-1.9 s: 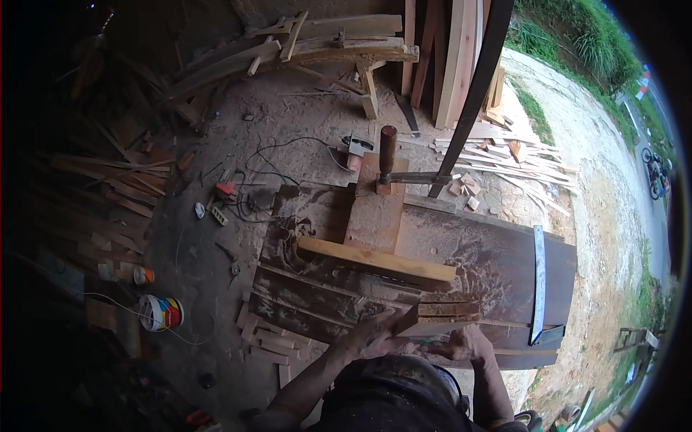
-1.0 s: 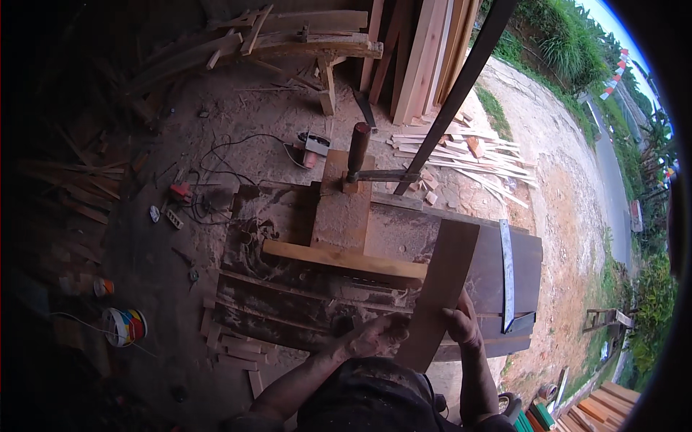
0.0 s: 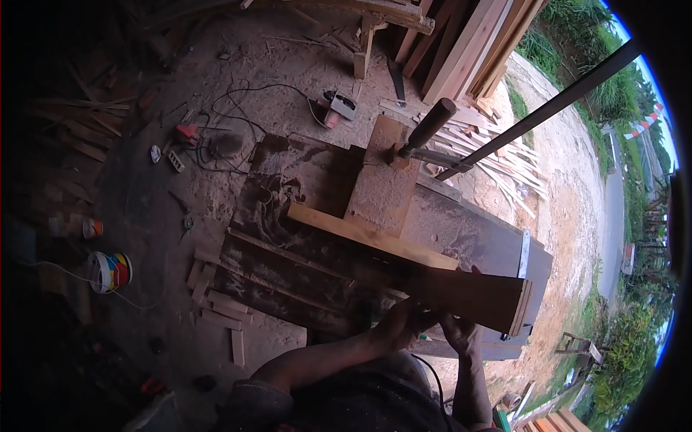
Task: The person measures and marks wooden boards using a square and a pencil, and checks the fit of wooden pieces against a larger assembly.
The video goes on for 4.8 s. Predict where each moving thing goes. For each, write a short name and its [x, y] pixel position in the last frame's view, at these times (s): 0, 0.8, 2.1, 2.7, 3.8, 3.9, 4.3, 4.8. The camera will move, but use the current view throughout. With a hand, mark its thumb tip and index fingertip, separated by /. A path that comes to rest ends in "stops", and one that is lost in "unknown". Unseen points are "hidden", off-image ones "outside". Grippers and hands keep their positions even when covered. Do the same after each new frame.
wooden board with slotted end: [467, 298] [462, 310] [511, 277] [491, 271] [455, 312] [451, 311] stops
left hand: [419, 294]/[433, 295] [303, 227]/[289, 207] [299, 229]/[297, 203] [299, 226]/[295, 204] [303, 224]/[296, 201] stops
right hand: [430, 311]/[462, 277] [406, 311]/[435, 284] [482, 281]/[492, 257] [463, 272]/[469, 251] [410, 304]/[420, 298] [409, 304]/[419, 298] [411, 303]/[419, 298] [414, 300]/[417, 296]

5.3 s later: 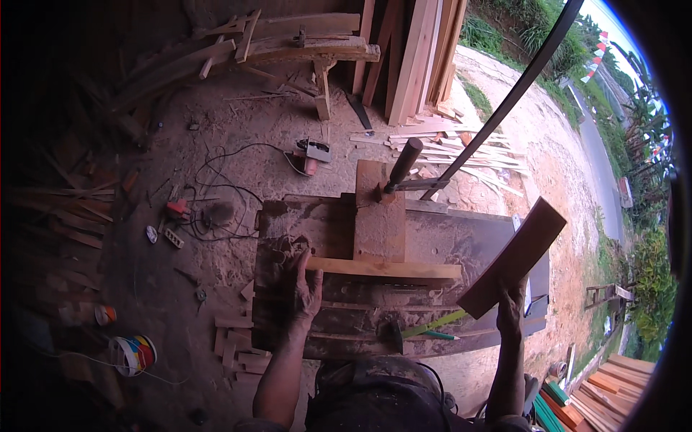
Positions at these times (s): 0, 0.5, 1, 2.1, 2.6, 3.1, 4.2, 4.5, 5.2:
wooden board with slotted end: [514, 258] [476, 163] [410, 154] [483, 135] [495, 291] [471, 309] [466, 323] [455, 329] [446, 328]
right hand: [500, 280]/[515, 259] [487, 162]/[481, 151] [414, 143]/[403, 141] [487, 142]/[480, 146] [475, 304]/[481, 296] [433, 314]/[439, 310] [420, 322]/[424, 318] [413, 320]/[418, 315] [410, 317]/[415, 311]

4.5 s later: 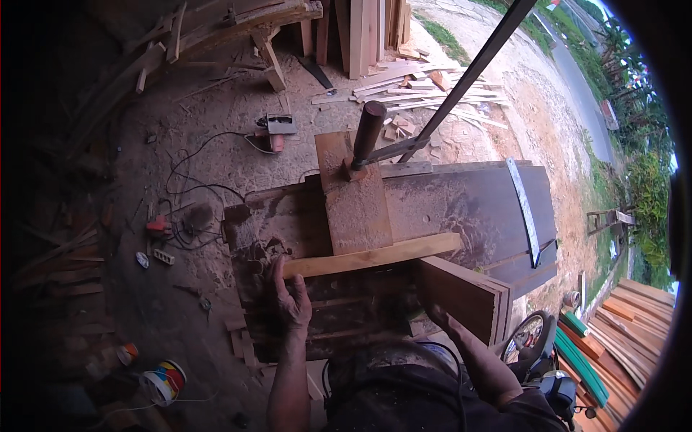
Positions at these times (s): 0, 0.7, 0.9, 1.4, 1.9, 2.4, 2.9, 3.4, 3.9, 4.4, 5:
wooden board with slotted end: [463, 298] [454, 299] [453, 296] [520, 262] [434, 103] [364, 100] [377, 104] [434, 71] [512, 250] [477, 286] [482, 281]
right hand: [417, 296]/[421, 288] [413, 294]/[417, 285] [411, 293]/[414, 283] [479, 275]/[484, 264] [468, 113]/[459, 107] [381, 78]/[371, 78] [392, 83]/[384, 84] [465, 81]/[458, 92] [483, 275]/[491, 259] [438, 285]/[439, 279] [428, 292]/[431, 287]

